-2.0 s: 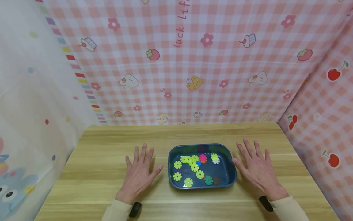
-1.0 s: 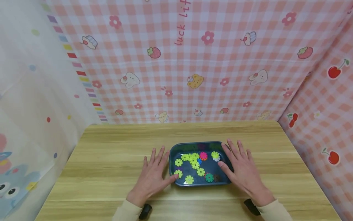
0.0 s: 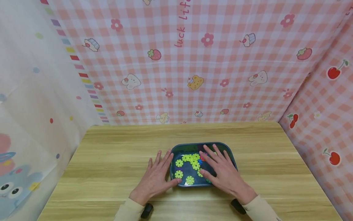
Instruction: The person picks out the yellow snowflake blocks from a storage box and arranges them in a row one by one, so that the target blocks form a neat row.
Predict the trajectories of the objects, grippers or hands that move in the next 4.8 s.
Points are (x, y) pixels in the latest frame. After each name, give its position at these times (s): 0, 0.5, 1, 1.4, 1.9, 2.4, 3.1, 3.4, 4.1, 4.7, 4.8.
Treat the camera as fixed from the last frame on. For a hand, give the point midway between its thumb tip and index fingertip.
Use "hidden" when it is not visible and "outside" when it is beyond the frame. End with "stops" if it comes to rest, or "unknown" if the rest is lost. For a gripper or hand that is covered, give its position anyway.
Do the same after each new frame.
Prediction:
yellow snowflake block: (190, 180) (190, 180) (190, 180) (190, 180) (190, 180) (190, 180) (192, 178) (193, 176) (190, 183) (179, 209) (177, 211)
right hand: (198, 159) (191, 165) (187, 170) (187, 174) (187, 177) (188, 177) (188, 175) (190, 171) (188, 177) (176, 200) (175, 202)

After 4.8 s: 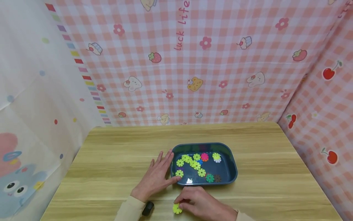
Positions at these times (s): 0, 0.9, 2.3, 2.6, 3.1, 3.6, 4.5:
yellow snowflake block: (177, 209) (173, 215) stops
right hand: (175, 200) (170, 206) (185, 159) (184, 153) (183, 156) (183, 158) (185, 160)

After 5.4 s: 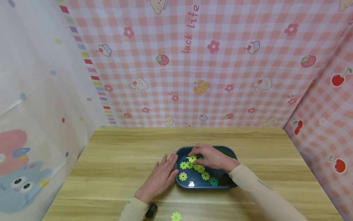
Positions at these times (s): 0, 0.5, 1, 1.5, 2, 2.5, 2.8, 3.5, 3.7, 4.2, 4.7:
yellow snowflake block: (192, 158) (193, 164) (193, 172) (191, 188) (189, 206) (190, 216) stops
right hand: (189, 158) (189, 162) (190, 171) (188, 186) (185, 203) (187, 212) (186, 214) (184, 213) (184, 213) (184, 213) (189, 199)

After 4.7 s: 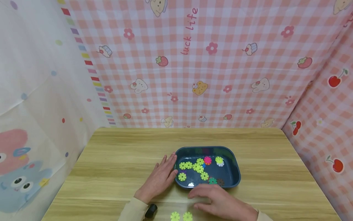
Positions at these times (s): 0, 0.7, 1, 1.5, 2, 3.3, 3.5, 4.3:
right hand: (188, 198) (190, 160) (188, 159) (188, 161) (187, 163) (186, 165) (186, 165) (188, 160)

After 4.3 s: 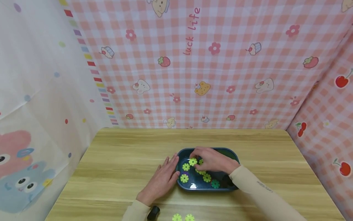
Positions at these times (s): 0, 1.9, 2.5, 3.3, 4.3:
yellow snowflake block: (193, 162) (200, 192) (202, 202) (202, 214) (201, 218)
right hand: (191, 161) (197, 189) (199, 199) (198, 209) (197, 215)

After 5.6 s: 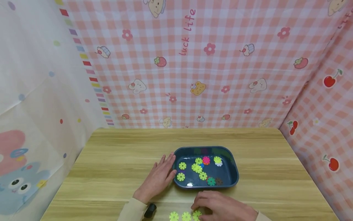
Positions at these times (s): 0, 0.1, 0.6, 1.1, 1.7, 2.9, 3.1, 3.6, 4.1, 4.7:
right hand: (192, 209) (193, 206) (195, 178) (194, 163) (192, 162) (192, 166) (191, 165) (192, 160) (193, 159) (196, 167)

